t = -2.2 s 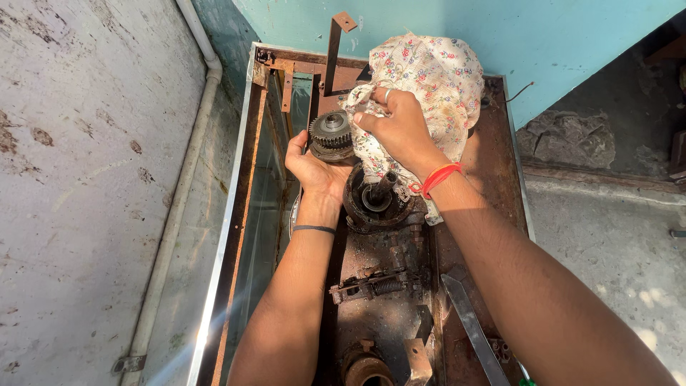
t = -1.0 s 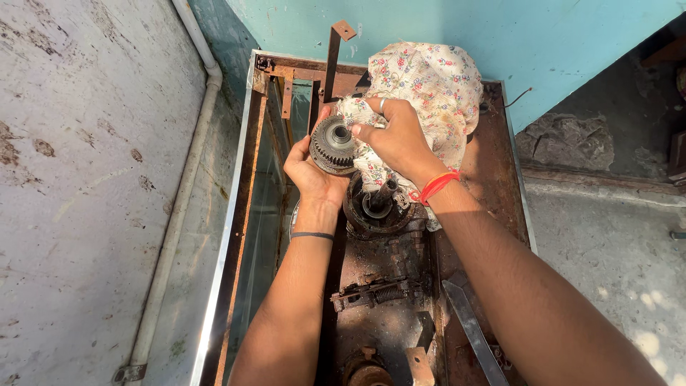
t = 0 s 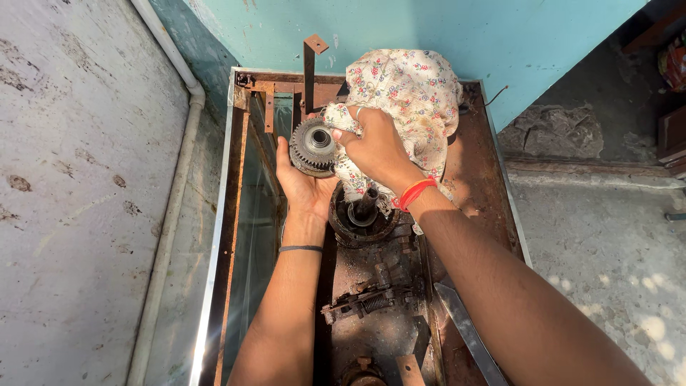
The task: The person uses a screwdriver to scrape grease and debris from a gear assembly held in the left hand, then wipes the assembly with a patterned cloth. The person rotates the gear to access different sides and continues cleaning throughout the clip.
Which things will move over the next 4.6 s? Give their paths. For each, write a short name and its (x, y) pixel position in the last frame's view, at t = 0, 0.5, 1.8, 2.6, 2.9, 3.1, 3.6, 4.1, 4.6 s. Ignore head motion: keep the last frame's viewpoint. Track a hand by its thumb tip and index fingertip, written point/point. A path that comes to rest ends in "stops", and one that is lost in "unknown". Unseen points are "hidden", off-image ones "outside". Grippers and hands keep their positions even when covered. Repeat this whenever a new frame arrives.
left hand: (279, 135)/(314, 114) (286, 141)/(315, 121) (287, 144)/(317, 122) (288, 143)/(318, 119) (290, 143)/(322, 125) (292, 142)/(324, 123) (291, 146)/(323, 124) (287, 141)/(322, 121) (292, 139)/(326, 121)
right hand: (336, 132)/(348, 113) (334, 132)/(349, 105) (330, 133)/(345, 112) (333, 125)/(351, 113) (334, 122)/(353, 110) (352, 110)/(368, 114) (372, 95)/(381, 89) (338, 124)/(345, 111) (346, 113)/(361, 113)

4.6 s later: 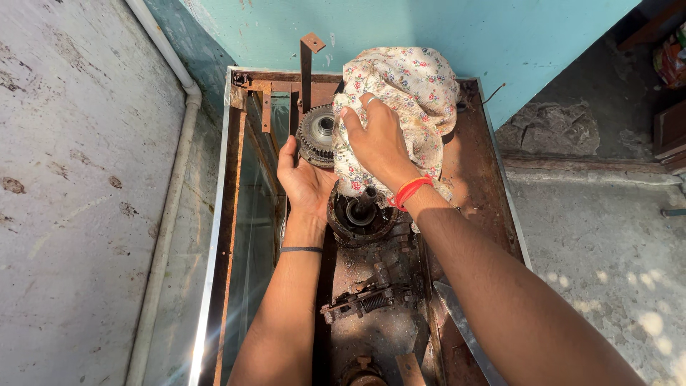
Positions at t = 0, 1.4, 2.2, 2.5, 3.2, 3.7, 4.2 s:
right hand: (344, 111)/(359, 110) (342, 114)/(356, 120) (343, 113)/(357, 128) (340, 114)/(358, 127) (342, 113)/(356, 131) stops

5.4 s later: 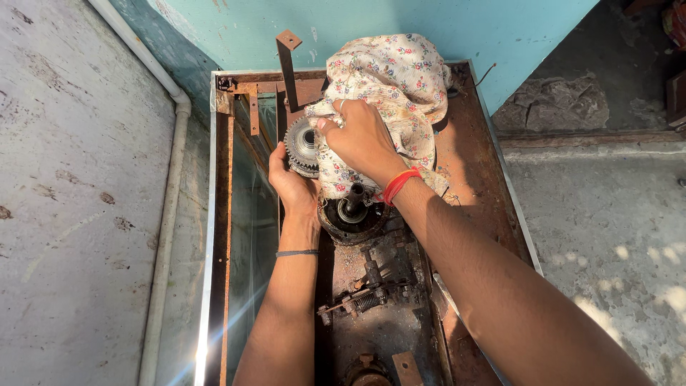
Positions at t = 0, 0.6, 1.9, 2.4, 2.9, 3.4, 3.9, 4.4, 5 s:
metal gear assembly: (304, 145) (306, 144) (308, 140) (310, 143) (297, 152) (299, 103) (311, 118) (336, 115) (350, 104)
white floral cloth: (384, 105) (383, 106) (381, 104) (381, 99) (400, 69) (454, 46) (404, 92) (428, 21) (404, 17)
left hand: (279, 144)/(302, 129) (279, 144)/(301, 128) (280, 142)/(305, 124) (279, 144)/(300, 115) (262, 154)/(285, 124) (237, 98)/(276, 61) (255, 103)/(289, 72) (287, 87)/(313, 58) (336, 87)/(328, 56)
right hand: (320, 119)/(336, 114) (322, 113)/(339, 125) (322, 104)/(341, 106) (337, 95)/(352, 90) (370, 70)/(381, 68) (600, 55)/(558, 80) (421, 178)/(446, 147) (417, 102)/(413, 102) (375, 102)/(382, 96)

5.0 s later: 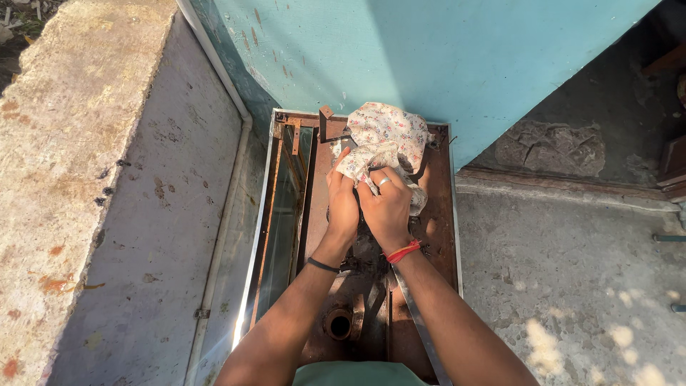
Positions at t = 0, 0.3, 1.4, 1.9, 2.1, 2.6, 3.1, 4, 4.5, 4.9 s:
metal gear assembly: (356, 177) (359, 176) (356, 193) (360, 195) (364, 196) (356, 197) (350, 195) (346, 186) stops
white floral cloth: (384, 146) (389, 151) (388, 149) (391, 148) (392, 149) (390, 155) (389, 155) (400, 163) stops
left hand: (349, 171)/(349, 151) (345, 165)/(343, 147) (338, 171)/(359, 161) (345, 174)/(369, 169) (341, 176)/(367, 171) (342, 169)/(365, 166) (331, 175)/(357, 174) (321, 168)/(348, 163) (328, 166)/(354, 160) (331, 169)/(355, 164)
right hand: (365, 181)/(369, 179) (402, 159)/(403, 151) (386, 171)/(376, 166) (383, 170)/(385, 170) (401, 168)/(404, 170) (370, 179)/(371, 180) (374, 182)/(382, 186) (406, 198)/(415, 193) (365, 189)/(374, 184) (358, 194)/(377, 168)

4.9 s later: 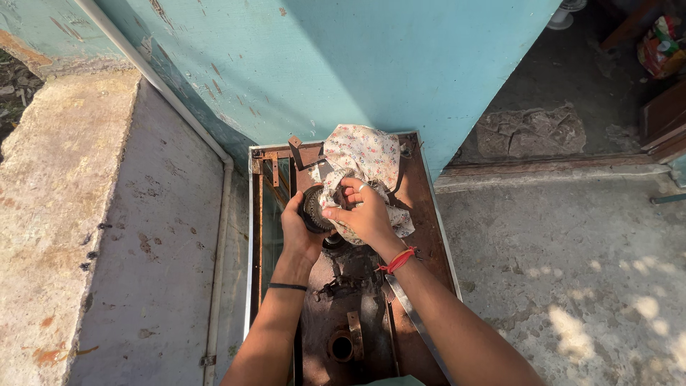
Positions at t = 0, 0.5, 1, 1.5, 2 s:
right hand: (326, 212)/(341, 184) (328, 201)/(337, 193) (332, 193)/(341, 188) (323, 198)/(326, 189) (351, 205)/(350, 207)

